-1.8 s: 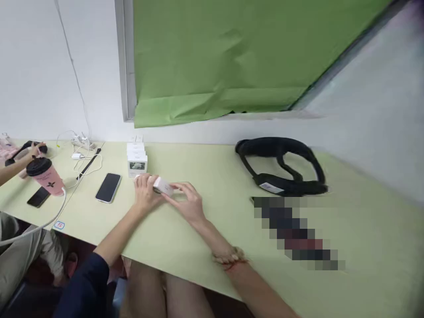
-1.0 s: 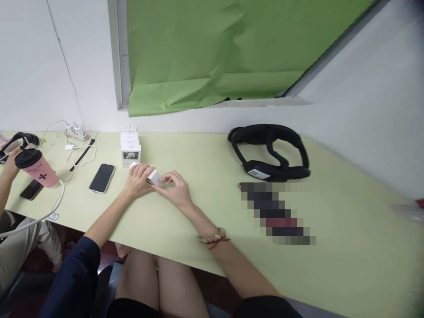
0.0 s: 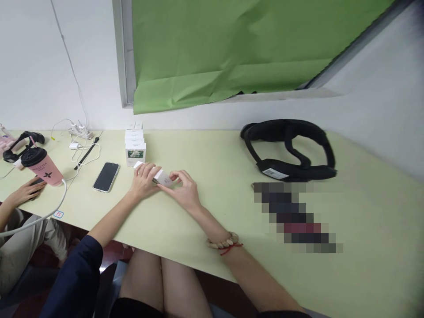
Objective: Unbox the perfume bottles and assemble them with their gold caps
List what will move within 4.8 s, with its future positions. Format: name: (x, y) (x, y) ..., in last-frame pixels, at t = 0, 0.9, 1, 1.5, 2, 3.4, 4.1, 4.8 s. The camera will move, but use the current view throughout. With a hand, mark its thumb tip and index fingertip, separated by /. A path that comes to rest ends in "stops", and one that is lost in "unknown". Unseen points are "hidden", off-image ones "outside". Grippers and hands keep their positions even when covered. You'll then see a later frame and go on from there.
white product box: (155, 174) (151, 174) (151, 174) (156, 174) (156, 175) (146, 166) (146, 166) (139, 161)
shiny green coiled bundle: hidden hidden hidden hidden hidden (162, 176) (189, 176) (190, 174)
left hand: (163, 184)/(159, 169) (159, 178)/(152, 167) (159, 178)/(153, 170) (163, 178)/(156, 169) (163, 179)/(157, 167) (153, 172)/(160, 168) (152, 171)/(145, 155) (151, 169)/(131, 156)
right hand: (159, 182)/(169, 180) (159, 183)/(155, 180) (160, 182)/(157, 180) (162, 178)/(163, 176) (163, 180)/(158, 172) (163, 173)/(162, 175) (208, 159)/(199, 166) (200, 159)/(195, 162)

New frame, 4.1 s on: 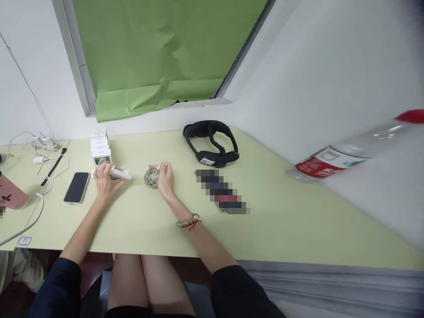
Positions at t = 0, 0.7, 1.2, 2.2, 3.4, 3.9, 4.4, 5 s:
white product box: (115, 174) (108, 170) (109, 169) (113, 166) (118, 164) (120, 166) (124, 167) (137, 178)
small shiny accessory packet: hidden hidden (163, 162) hidden (169, 169) stops
left hand: (121, 178)/(112, 164) (120, 176)/(101, 166) (120, 176)/(101, 162) (116, 172)/(101, 162) (114, 170)/(106, 160) (115, 170)/(108, 161) (120, 174)/(112, 163) (126, 186)/(122, 181)
right hand: (162, 161)/(158, 167) (156, 162)/(154, 164) (166, 156)/(158, 160) (168, 170)/(168, 169) (166, 181)/(162, 178) (168, 173)/(167, 170) (160, 178)/(160, 176) (168, 171)/(163, 167)

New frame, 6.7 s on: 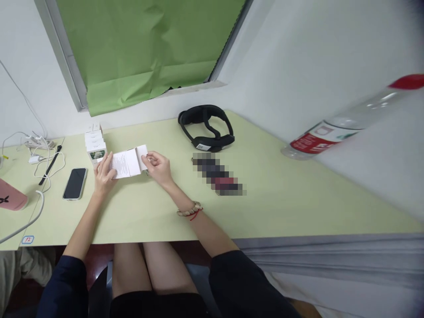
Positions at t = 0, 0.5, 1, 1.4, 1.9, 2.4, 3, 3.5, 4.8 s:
white product box: (125, 163) (123, 166) (128, 164) (125, 169) (133, 163) (135, 153) (141, 150) (138, 144) (138, 144)
white cardboard insert: (142, 157) (171, 141) (167, 141) (174, 140) stops
left hand: (117, 171)/(112, 178) (123, 175)/(115, 172) (118, 172)/(117, 163) (111, 175)/(118, 164) (127, 171)/(127, 165) (133, 161)/(133, 160) (135, 166)/(135, 155) (136, 168)/(139, 161) (133, 172)/(138, 170)
right hand: (143, 156)/(144, 159) (177, 150)/(181, 147) (171, 151)/(176, 140) (172, 150)/(167, 146) (174, 150)/(169, 147) (172, 149)/(167, 147) (170, 153)/(167, 152) (162, 158)/(159, 155) (169, 155)/(165, 155)

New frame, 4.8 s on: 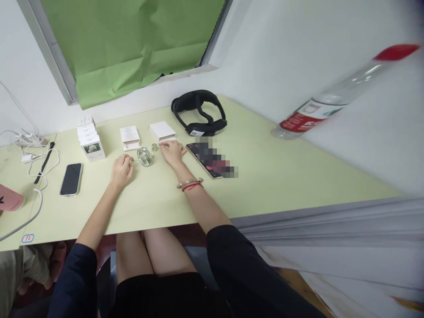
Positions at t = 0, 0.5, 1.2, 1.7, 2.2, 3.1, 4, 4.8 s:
white product box: (93, 148) (93, 148) (93, 148) (93, 148) (93, 149) (98, 147) (122, 164) (123, 162)
left hand: (128, 165)/(133, 162) (138, 174)/(139, 170) (148, 177)/(149, 161) (148, 178)/(149, 162) (107, 156)/(88, 147) (102, 155)/(89, 152) (126, 172)/(118, 168) (126, 170)/(123, 154)
right hand: (162, 145)/(159, 145) (153, 144)/(149, 141) (154, 144)/(150, 141) (150, 150)/(147, 149) (158, 144)/(151, 143) (156, 142)/(149, 141) (120, 171)/(119, 153) (124, 166)/(126, 149)

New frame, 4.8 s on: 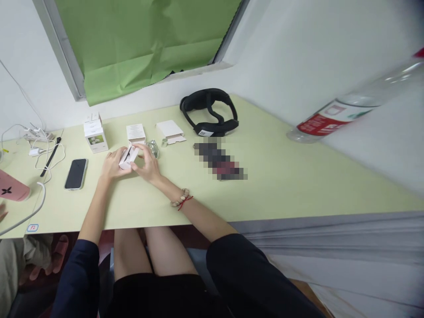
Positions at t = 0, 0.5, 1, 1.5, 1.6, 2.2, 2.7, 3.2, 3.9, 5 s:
white product box: (128, 158) (129, 156) (132, 155) (118, 161) (118, 161) (113, 161) (113, 162) (115, 166) (112, 160) (111, 158)
left hand: (131, 167)/(128, 151) (129, 161)/(128, 154) (130, 164)/(127, 162) (132, 160)/(131, 156) (131, 159)/(130, 155) (120, 153)/(123, 156) (120, 155)/(123, 158) (125, 158)/(128, 162) (113, 151)/(116, 154) (117, 151)/(118, 148)
right hand: (129, 163)/(131, 146) (133, 158)/(131, 158) (133, 159)/(128, 147) (132, 162)/(128, 151) (131, 163)/(127, 155) (125, 168)/(120, 166) (125, 169)/(124, 170) (125, 174)/(127, 170) (133, 158)/(131, 155) (139, 149)/(137, 148)

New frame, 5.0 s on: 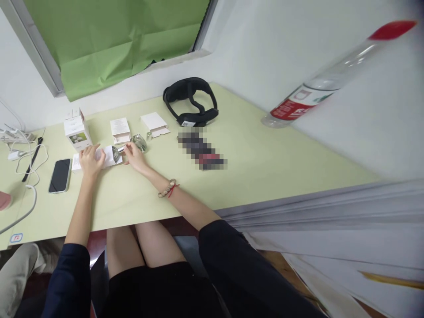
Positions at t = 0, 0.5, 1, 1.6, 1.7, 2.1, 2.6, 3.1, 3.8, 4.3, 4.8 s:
white product box: (94, 159) (85, 164) (78, 169) (80, 166) (80, 167) (81, 165) stops
shiny green coiled bundle: (118, 153) (117, 157) (120, 160) (120, 157) (120, 157) (119, 159) (118, 162) (121, 161) (124, 160) (126, 160) (126, 156)
small gold cap: hidden hidden hidden hidden hidden hidden hidden hidden hidden (124, 155) (147, 196)
left hand: (101, 150)/(101, 147) (115, 155)/(113, 149) (113, 156)/(114, 151) (113, 156)/(114, 152) (113, 156)/(114, 152) (111, 156)/(114, 152) (118, 160)/(118, 155) (124, 162)/(122, 160) (125, 162)/(124, 158) (124, 160)/(125, 153) (125, 158)/(123, 152)
right hand: (123, 147)/(121, 146) (120, 150)/(119, 149) (123, 150)/(123, 149) (128, 148)/(126, 144) (128, 148)/(126, 144) (126, 148)/(122, 145) (120, 152)/(113, 150) (116, 155)/(116, 152) (118, 155)/(114, 150) (127, 146)/(121, 141) (126, 146)/(124, 140)

